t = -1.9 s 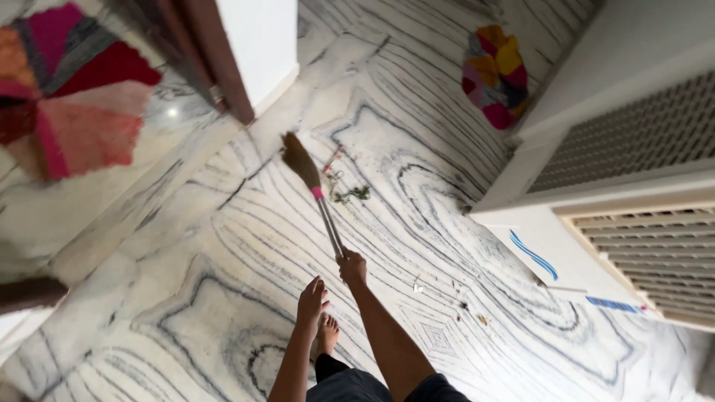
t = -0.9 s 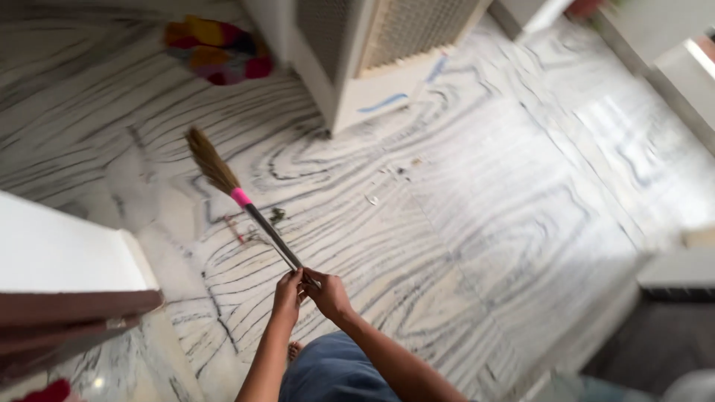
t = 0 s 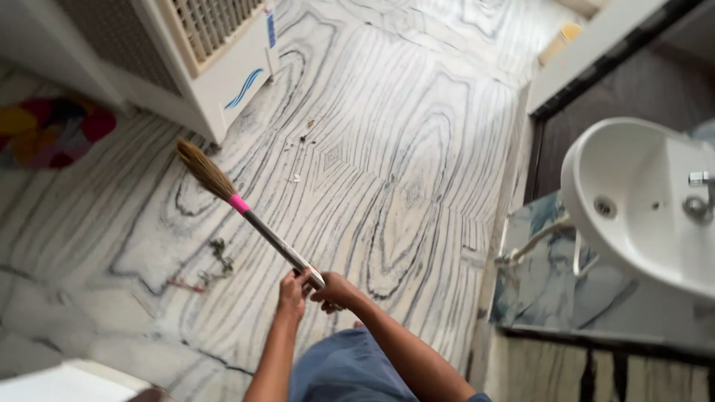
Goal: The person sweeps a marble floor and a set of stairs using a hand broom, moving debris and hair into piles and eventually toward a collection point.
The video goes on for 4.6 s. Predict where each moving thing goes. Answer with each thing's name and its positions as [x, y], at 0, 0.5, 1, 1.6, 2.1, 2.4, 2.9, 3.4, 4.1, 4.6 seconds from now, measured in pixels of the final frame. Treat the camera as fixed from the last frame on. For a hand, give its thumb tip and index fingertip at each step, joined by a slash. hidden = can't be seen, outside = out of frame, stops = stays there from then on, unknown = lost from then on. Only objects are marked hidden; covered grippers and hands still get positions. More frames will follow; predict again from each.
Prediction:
grass broom with pink collar and steel handle: [239, 204] [303, 215] [315, 271] [281, 265] [303, 221] [343, 187] [373, 154] [381, 134] [357, 133] [353, 132]
left hand: [308, 268]/[311, 266] [310, 299]/[309, 287] [303, 315]/[301, 304] [278, 308]/[277, 298] [319, 278]/[315, 270] [358, 249]/[351, 243] [373, 217]/[367, 212] [368, 199]/[364, 195] [342, 183]/[339, 178] [352, 180]/[348, 175]
right hand: [313, 299]/[314, 293] [314, 309]/[317, 301] [312, 326]/[319, 321] [287, 319]/[292, 315] [327, 296]/[328, 286] [368, 260]/[369, 256] [399, 225]/[401, 222] [397, 187]/[402, 180] [386, 182]/[385, 166] [389, 174]/[384, 158]

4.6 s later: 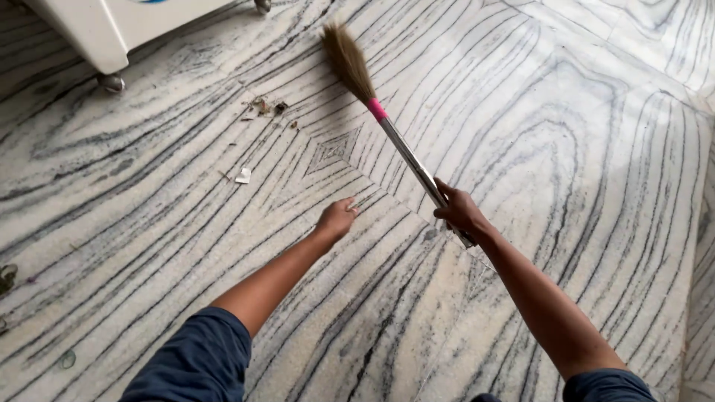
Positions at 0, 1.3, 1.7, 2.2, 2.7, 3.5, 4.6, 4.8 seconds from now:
grass broom with pink collar and steel handle: [377, 109] [279, 103] [248, 146] [325, 155] [359, 167] [290, 202] [132, 204] [123, 221]
dry brown plant scrap: [263, 107] [263, 107] [220, 151] [84, 226] stops
left hand: [356, 209]/[353, 199] [292, 205]/[284, 195] [282, 230]/[273, 217] [292, 250]/[290, 234] [314, 261]/[311, 249] [275, 289]/[266, 277] [182, 299]/[171, 289] [199, 293]/[187, 283]
right hand: [437, 216]/[433, 178] [386, 188]/[363, 157] [367, 208]/[342, 178] [418, 249]/[403, 209] [428, 301]/[429, 255] [346, 323]/[348, 275] [225, 337]/[223, 281] [244, 311]/[231, 263]

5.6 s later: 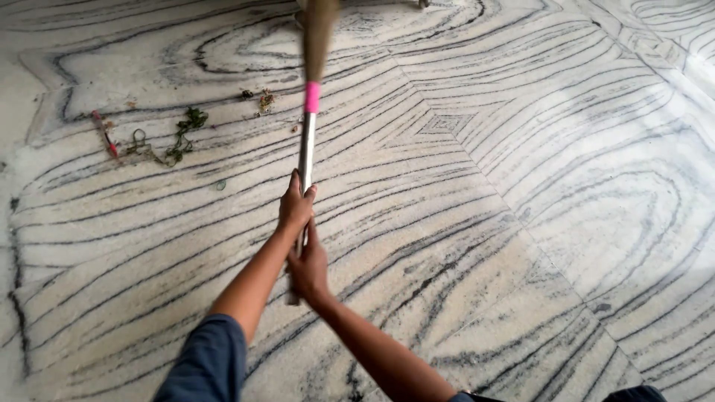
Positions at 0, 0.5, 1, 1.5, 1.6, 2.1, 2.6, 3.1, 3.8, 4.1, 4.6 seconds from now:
grass broom with pink collar and steel handle: [312, 98] [317, 203] [207, 118] [241, 105] [261, 109] [342, 168] [346, 104] [434, 99] [379, 41] [360, 26] [357, 21]
white paper scrap: [305, 122] [305, 122] [186, 100] stops
dry brown plant scrap: [265, 102] [265, 102] [183, 78] stops
small black scrap: [247, 95] [247, 95] [184, 86] stops
left hand: [314, 186]/[295, 170] [289, 280]/[282, 257] [226, 192]/[206, 179] [253, 182]/[231, 163] [269, 183]/[250, 166] [326, 239]/[316, 221] [344, 185]/[330, 168] [393, 186]/[384, 167] [361, 138]/[352, 123] [360, 142]/[351, 127] [361, 148]/[353, 135]
right hand: [283, 245]/[314, 213] [230, 333]/[274, 304] [206, 262]/[229, 214] [223, 252]/[252, 202] [237, 248]/[272, 205] [281, 277]/[325, 253] [318, 245]/[347, 218] [407, 199]/[425, 187] [400, 143]/[409, 129] [372, 89]/[378, 74] [367, 82]/[373, 66]

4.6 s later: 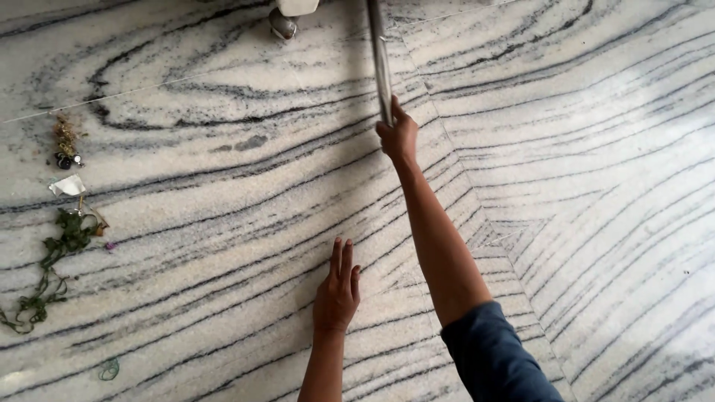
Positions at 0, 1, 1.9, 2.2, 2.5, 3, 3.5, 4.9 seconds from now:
grass broom with pink collar and steel handle: [377, 25] [370, 103] [203, 281] [210, 331] [104, 315] [184, 329] [352, 359] [132, 345]
left hand: [356, 267]/[347, 241] [356, 253]/[346, 229] [243, 377]/[208, 339] outside/[186, 397] outside/[134, 372] outside/[185, 398] outside outside/[177, 376]
right hand: [382, 128]/[395, 100] [428, 273]/[436, 241] outside outside outside outside outside outside

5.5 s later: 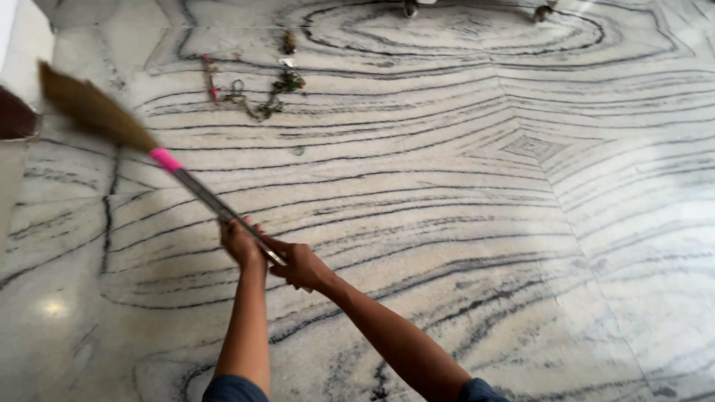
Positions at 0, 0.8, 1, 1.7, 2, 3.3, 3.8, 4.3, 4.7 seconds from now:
grass broom with pink collar and steel handle: [166, 161] [179, 77] [204, 105] [282, 45] [281, 61] [282, 75] [211, 123] [224, 86] [284, 58]
tangled green strand: [275, 95] [275, 95] [275, 95] [277, 53] [269, 5] stops
white paper scrap: [287, 63] [287, 63] [287, 63] [291, 66] [283, 13] stops
dry brown plant scrap: [288, 40] [288, 40] [288, 40] [289, 37] [299, 24] stops
left hand: [236, 220]/[236, 213] [268, 115]/[271, 120] [278, 147]/[277, 146] [285, 161]/[277, 156] [276, 151]/[265, 147] [273, 148]/[267, 145] [247, 158]/[239, 155] [228, 162]/[220, 159] [275, 130]/[267, 130]
right hand: [272, 268]/[262, 230] [287, 157]/[283, 129] [333, 181]/[320, 147] [360, 104]/[353, 81] [368, 122]/[360, 98] [362, 140]/[355, 115] [313, 177]/[300, 154] [307, 154]/[295, 131] [347, 130]/[341, 105]

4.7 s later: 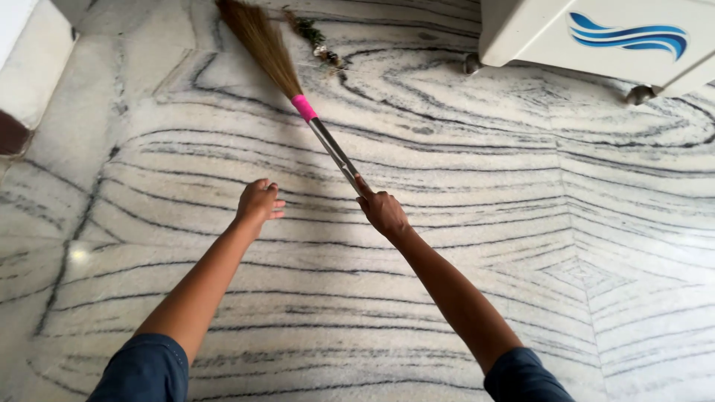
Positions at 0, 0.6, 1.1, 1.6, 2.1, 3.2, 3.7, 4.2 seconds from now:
grass broom with pink collar and steel handle: [304, 107] [317, 114] stops
left hand: [275, 186]/[269, 180] [333, 63]/[333, 66] [297, 48]/[298, 49] [298, 85]/[303, 74] [297, 84]/[300, 69] [324, 67]/[328, 65] [186, 99]/[190, 99] [155, 171]/[152, 164]
right hand: [357, 200]/[356, 172] [411, 162]/[407, 146] [366, 118]/[363, 106] [326, 88]/[320, 75] [322, 90]/[321, 80] [327, 67]/[330, 63] [205, 107]/[208, 110] [171, 153]/[166, 148]

